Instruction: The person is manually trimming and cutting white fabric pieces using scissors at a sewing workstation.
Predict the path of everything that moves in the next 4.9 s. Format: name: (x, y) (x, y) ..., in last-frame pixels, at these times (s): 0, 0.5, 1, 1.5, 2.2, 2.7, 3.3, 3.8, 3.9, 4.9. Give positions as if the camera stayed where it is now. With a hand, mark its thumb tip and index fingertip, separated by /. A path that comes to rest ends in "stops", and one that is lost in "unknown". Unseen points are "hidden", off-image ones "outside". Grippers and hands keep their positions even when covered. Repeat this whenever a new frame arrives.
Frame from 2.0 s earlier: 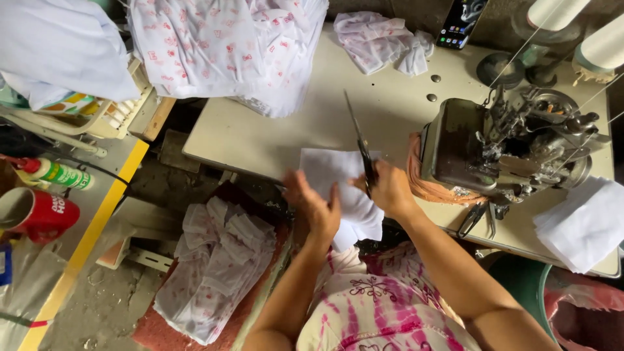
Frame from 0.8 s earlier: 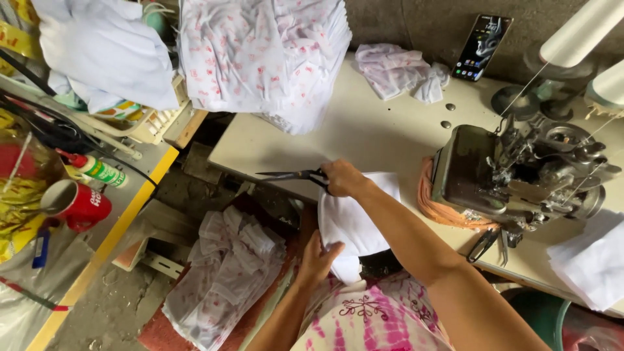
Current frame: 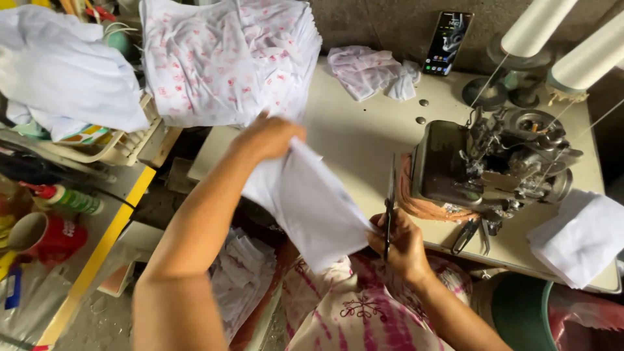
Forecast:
large black-handled scissors: (390, 208) (390, 246) (398, 263) (385, 261) (377, 235) (372, 219) (366, 200) (359, 175) (358, 172) (353, 130)
folded white fabric piece: (307, 203) (327, 160) (329, 163) (327, 165) (326, 163) (324, 162) (324, 161) (320, 157) stops
left hand: (285, 139)/(298, 147) (352, 186)/(345, 166) (363, 219)/(361, 208) (359, 207)/(358, 207) (366, 209)/(355, 181) (362, 209)/(357, 180) (355, 207)/(354, 179) (340, 190)/(346, 172) (341, 191)/(345, 173) (336, 188)/(343, 173)
right hand: (368, 236)/(377, 224) (386, 271)/(394, 284) (418, 284)/(402, 298) (404, 270)/(386, 293) (388, 244)/(379, 268) (378, 224)/(372, 250) (372, 201)/(364, 226) (366, 167)/(352, 200) (364, 162)/(354, 192) (353, 120)/(353, 144)

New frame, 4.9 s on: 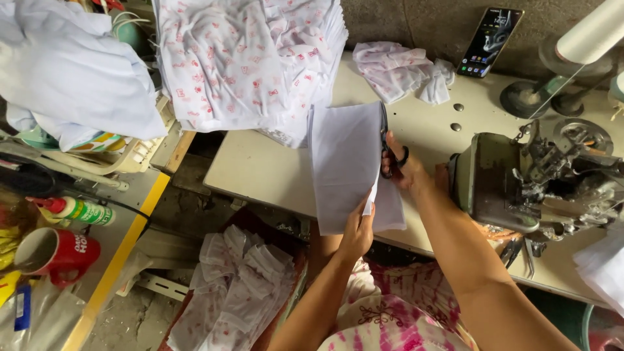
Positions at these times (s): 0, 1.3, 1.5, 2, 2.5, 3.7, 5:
large black-handled scissors: (385, 137) (426, 289) (423, 284) (410, 258) (407, 254) (395, 207) (388, 147)
left hand: (372, 203)/(377, 186) (392, 224)/(391, 222) (391, 221)/(391, 220) (395, 224)/(394, 223) (390, 221)/(390, 220) (386, 220)/(381, 218) (372, 216)/(367, 215)
right hand: (387, 127)/(384, 152) (448, 304)/(430, 326) (444, 297)/(424, 320) (423, 261)/(403, 282) (423, 257)/(401, 281) (408, 204)/(390, 228) (398, 137)/(382, 166)

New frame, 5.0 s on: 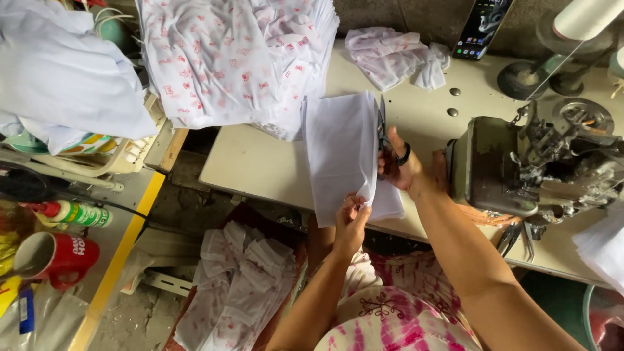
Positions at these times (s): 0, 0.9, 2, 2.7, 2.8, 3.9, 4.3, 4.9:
large black-handled scissors: (383, 137) (411, 198) (407, 241) (403, 229) (403, 223) (399, 201) (390, 183) (383, 147)
left hand: (370, 207)/(364, 207) (368, 199)/(370, 201) (391, 211)/(390, 211) (386, 209)/(386, 207) (382, 206)/(380, 204) (387, 207)/(380, 206) (373, 205)/(371, 207) (371, 202)/(367, 202)
right hand: (393, 127)/(378, 156) (411, 221)/(421, 247) (420, 246)/(401, 269) (412, 226)/(399, 252) (415, 221)/(404, 246) (409, 200)/(397, 225) (401, 176)/(388, 202) (400, 138)/(378, 170)

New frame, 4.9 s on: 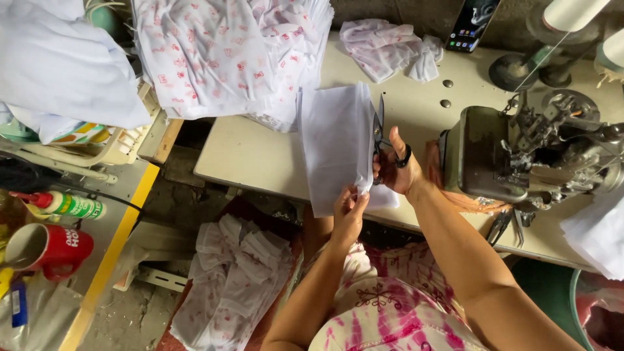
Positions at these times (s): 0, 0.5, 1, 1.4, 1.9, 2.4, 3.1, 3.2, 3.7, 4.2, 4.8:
large black-handled scissors: (379, 137) (375, 123) (374, 106) (423, 217) (421, 261) (401, 237) (391, 225) (383, 225) (392, 219) (398, 214) (396, 186)
left hand: (368, 192)/(363, 191) (367, 196)/(364, 196) (362, 190)/(362, 196) (370, 196)/(375, 193) (378, 197)/(377, 197) (385, 198)/(381, 198) (379, 200)/(381, 199) (373, 200)/(374, 197) (378, 196)/(375, 197) stops
right hand: (396, 127)/(375, 160) (386, 109)/(370, 138) (371, 93)/(370, 118) (428, 254)/(434, 258) (450, 278)/(428, 298) (417, 241)/(396, 265) (391, 232)/(379, 259) (379, 227)/(370, 255) (389, 224)/(379, 252) (400, 215)/(396, 242) (413, 181)/(390, 211)

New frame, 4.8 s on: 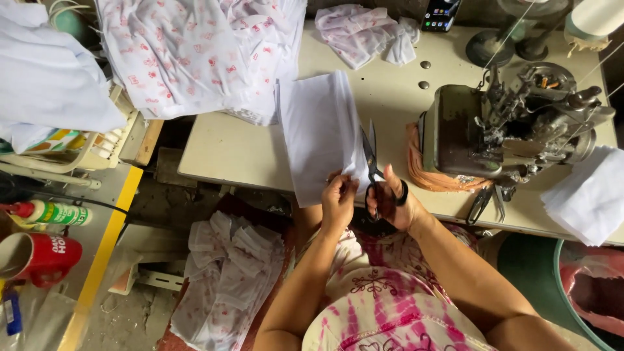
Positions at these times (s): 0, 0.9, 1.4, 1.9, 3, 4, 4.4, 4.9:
large black-handled scissors: (373, 169) (360, 132) (352, 117) (353, 119) (345, 89) (401, 236) (401, 239) (378, 217)
right hand: (389, 163)/(370, 194) (378, 120)/(359, 155) (371, 105)/(351, 139) (363, 107)/(351, 141) (347, 74)/(344, 104) (426, 250)/(409, 272) (423, 252)/(412, 277) (386, 218)/(372, 243)

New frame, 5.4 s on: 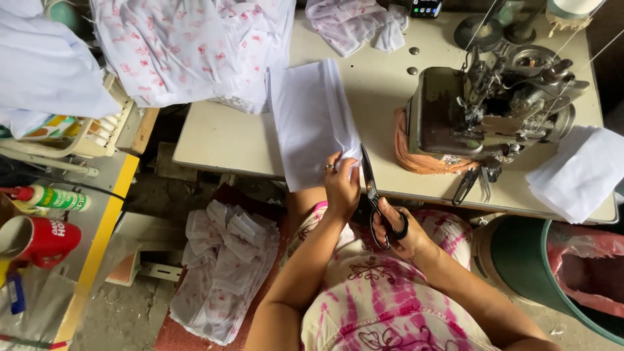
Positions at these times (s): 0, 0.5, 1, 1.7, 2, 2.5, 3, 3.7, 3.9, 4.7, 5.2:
large black-handled scissors: (372, 195) (365, 173) (354, 150) (343, 107) (338, 92) (338, 78) (388, 182) (379, 215) (372, 206) (370, 184) (357, 154)
left hand: (355, 166)/(355, 162) (351, 166)/(346, 164) (340, 160)/(336, 165) (336, 162)/(333, 162) (337, 162)/(333, 162) (338, 162)/(335, 164) (351, 165)/(352, 161) (356, 162)/(353, 162) (357, 165)/(354, 165) (352, 168)/(352, 163) (343, 161)/(339, 165)
right hand: (381, 197)/(376, 223) (377, 173)/(368, 199) (372, 146)/(352, 176) (351, 93)/(344, 121) (350, 77)/(338, 111) (336, 63)/(339, 89) (397, 206)/(400, 216) (403, 223)/(386, 250) (386, 210)/(371, 237) (387, 184)/(368, 212) (372, 151)/(356, 180)

